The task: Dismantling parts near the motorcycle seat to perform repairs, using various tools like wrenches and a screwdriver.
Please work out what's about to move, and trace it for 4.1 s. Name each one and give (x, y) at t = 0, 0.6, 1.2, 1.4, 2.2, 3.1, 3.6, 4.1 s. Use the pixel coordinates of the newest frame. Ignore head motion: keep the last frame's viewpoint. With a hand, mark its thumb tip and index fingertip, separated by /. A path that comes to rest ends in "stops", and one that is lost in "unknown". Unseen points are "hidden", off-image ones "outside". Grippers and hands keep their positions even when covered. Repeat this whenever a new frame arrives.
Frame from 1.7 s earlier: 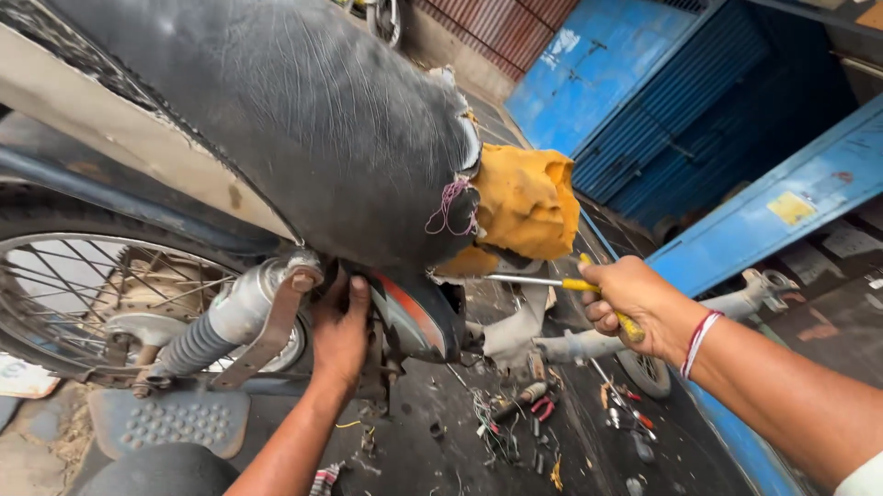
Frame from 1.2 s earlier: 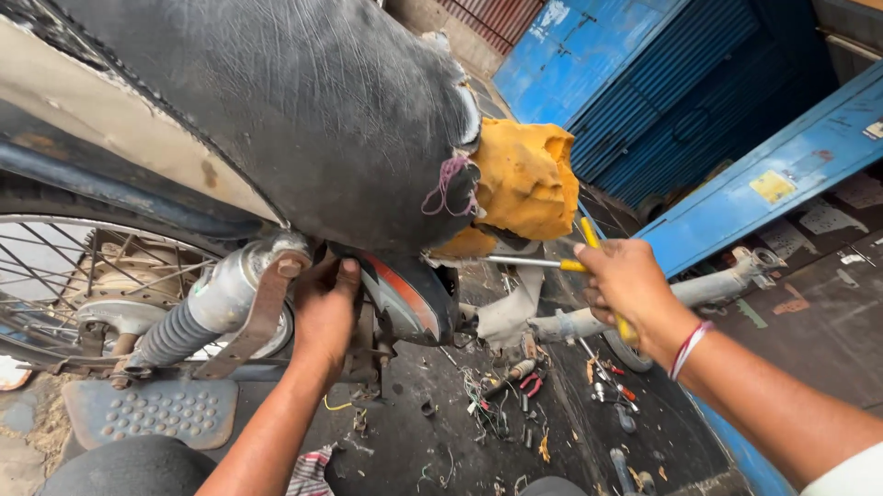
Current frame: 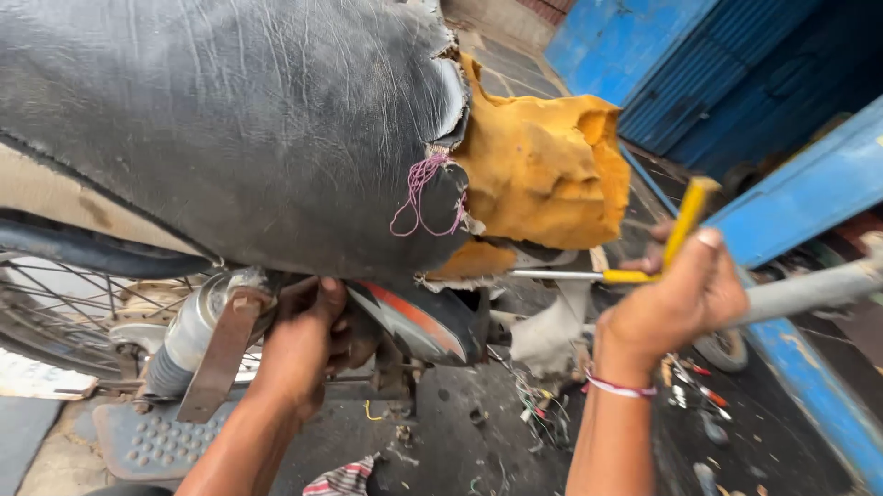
yellow T-handle socket wrench: (602, 277) (603, 288) (591, 274) (596, 267) (582, 281) (586, 273) (586, 267) (573, 264)
left hand: (328, 273)/(343, 288) (320, 273)/(343, 299) (342, 297)/(349, 272) (341, 328)/(343, 267) (330, 293)/(337, 268) (331, 300)/(324, 263) (340, 303)/(344, 274) (589, 365)/(666, 307)
right hand: (719, 233)/(669, 237) (740, 276)/(652, 273) (694, 223)/(693, 226) (679, 239)/(691, 237) (638, 291)/(628, 219) (621, 256)/(616, 255) (610, 243)/(625, 252) (604, 249)/(617, 251)

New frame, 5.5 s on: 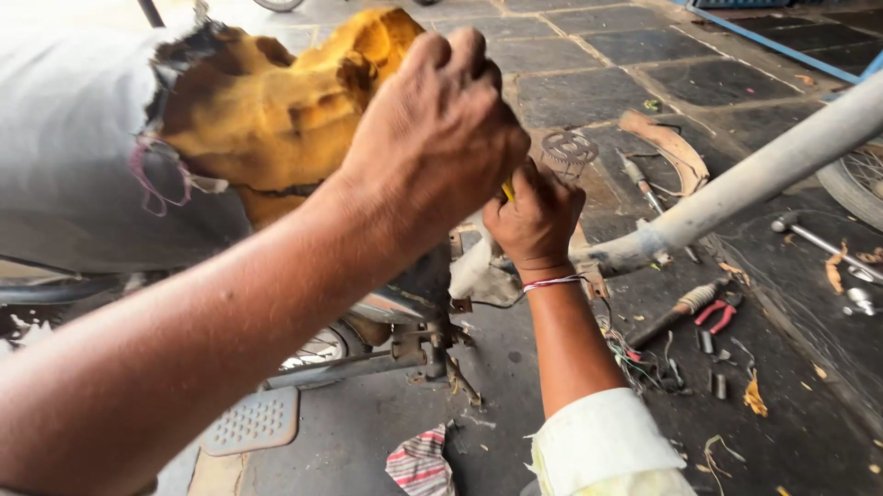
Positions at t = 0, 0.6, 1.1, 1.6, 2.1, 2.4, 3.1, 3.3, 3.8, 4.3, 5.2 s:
yellow T-handle socket wrench: (508, 190) (452, 190) (444, 189) (472, 239) (428, 205) (533, 242) (428, 250) (429, 247) (519, 231) (590, 272) (305, 484)
left hand: (479, 158)/(462, 153) (502, 137)/(479, 115) (546, 171)/(565, 172) (591, 135)/(602, 75) (497, 179)/(508, 107) (483, 210)/(486, 198) (253, 278)/(254, 255) (260, 281)/(260, 262) (258, 294)/(251, 270) (244, 277)/(248, 277) (248, 281)/(249, 278)
right hand: (498, 171)/(510, 173) (587, 159)/(538, 179) (601, 153)/(549, 175) (577, 96)/(528, 115) (551, 90)/(508, 107) (479, 201)/(474, 217) (485, 216)/(477, 218) (503, 209)/(505, 230) (618, 204)/(601, 233) (764, 255)/(712, 278) (551, 408)/(546, 413)

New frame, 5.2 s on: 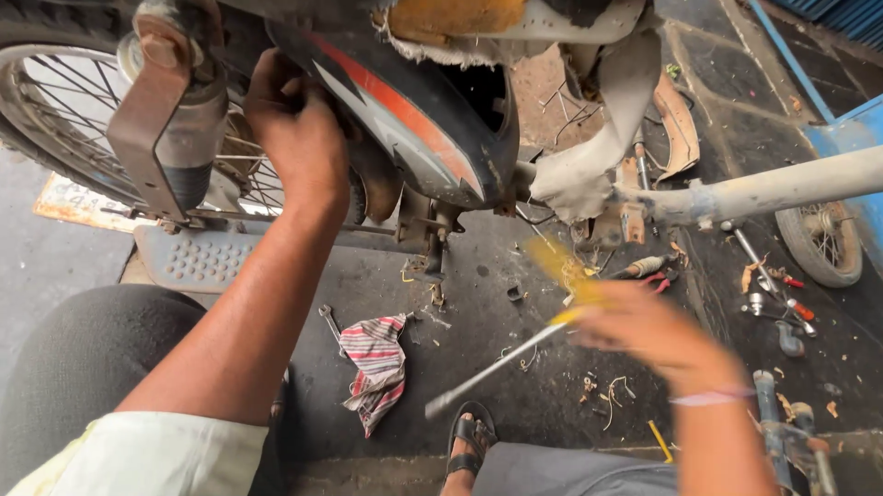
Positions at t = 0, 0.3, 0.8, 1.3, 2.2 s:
yellow T-handle socket wrench: (545, 332) (394, 381) (334, 335) stops
red and white striped rag: (374, 366) (374, 366) (364, 352) (366, 359) (493, 314)
left hand: (308, 73)/(316, 67) (311, 66)/(315, 49) (334, 107)/(345, 94) (358, 143)/(335, 102) (434, 282)/(419, 272)
right hand: (582, 317)/(570, 320) (425, 385)/(428, 381) (375, 375)/(372, 358) (382, 379)/(383, 364) (553, 310)/(536, 277)

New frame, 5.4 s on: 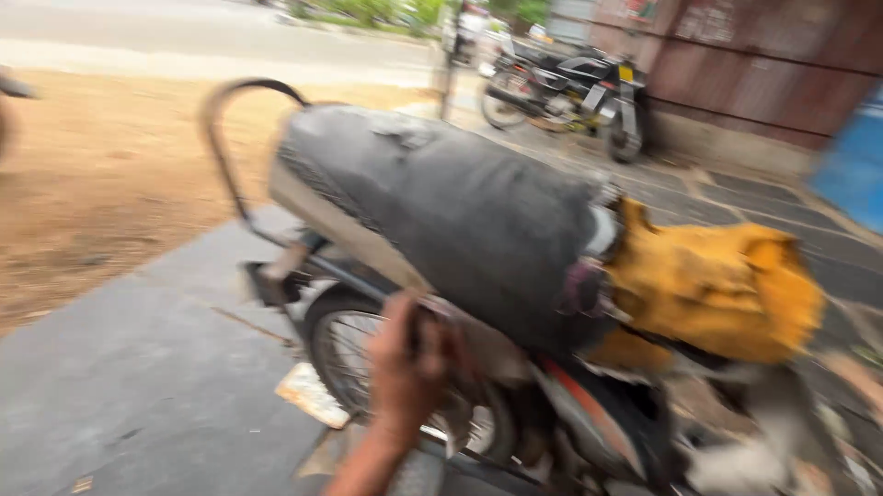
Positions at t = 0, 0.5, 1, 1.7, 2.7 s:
red and white striped rag: (444, 351) (508, 388) outside outside outside
left hand: (428, 316)/(425, 297) (489, 356)/(492, 356) outside outside outside

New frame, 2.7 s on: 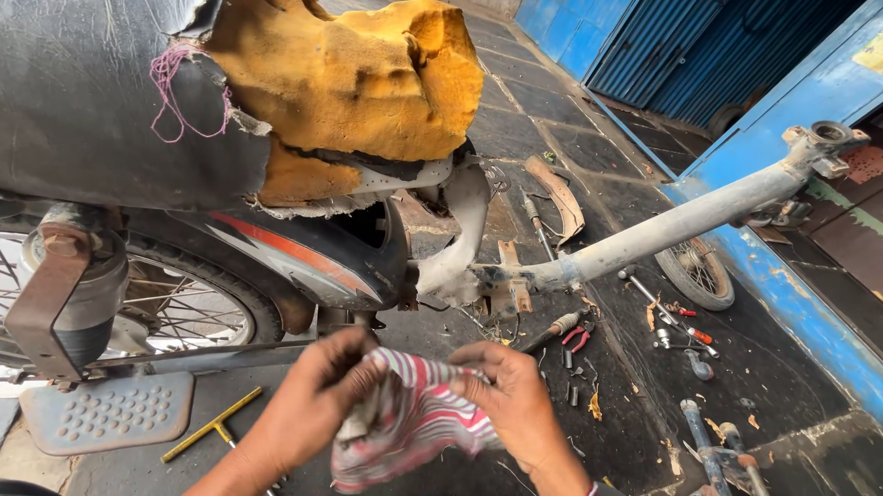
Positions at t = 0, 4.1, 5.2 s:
red and white striped rag: (407, 413) (280, 427) (201, 397)
left hand: (388, 370)/(378, 384) (244, 389)/(248, 361) (241, 428)/(223, 396)

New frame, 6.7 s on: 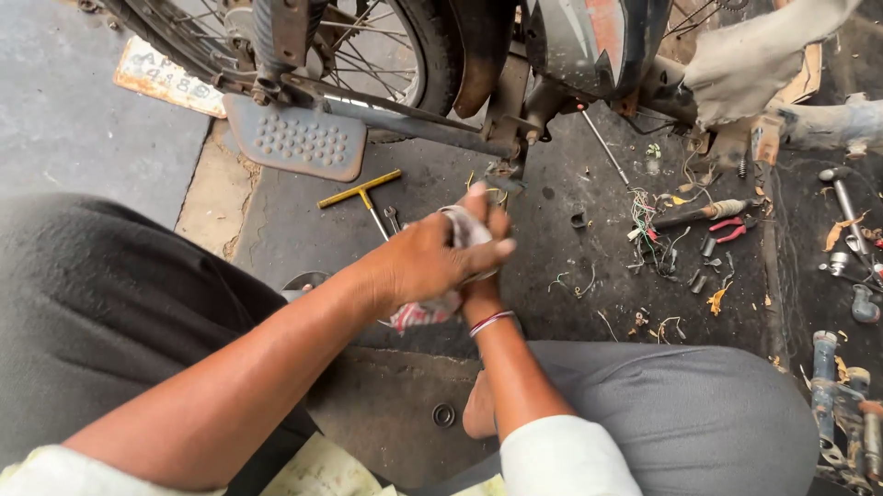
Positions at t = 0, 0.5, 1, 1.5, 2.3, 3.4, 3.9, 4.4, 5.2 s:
yellow T-handle socket wrench: (377, 220) (377, 220) (377, 220) (377, 220) (376, 244) (600, 328) (812, 332) outside outside
red and white striped rag: (444, 276) (374, 358) (374, 358) (374, 358) hidden hidden hidden hidden hidden
small steel spanner: (393, 220) (393, 220) (388, 181) (368, 4) (424, 4) hidden hidden hidden hidden
left hand: (493, 247)/(471, 248) (417, 146)/(405, 110) (389, 179)/(380, 156) (377, 201)/(365, 182) (407, 102)/(411, 85) outside outside outside outside
right hand: (460, 195)/(449, 214) (389, 333)/(385, 321) (388, 258)/(390, 255) (376, 251)/(376, 242) (379, 294)/(388, 272) (529, 343)/(552, 341) outside outside outside

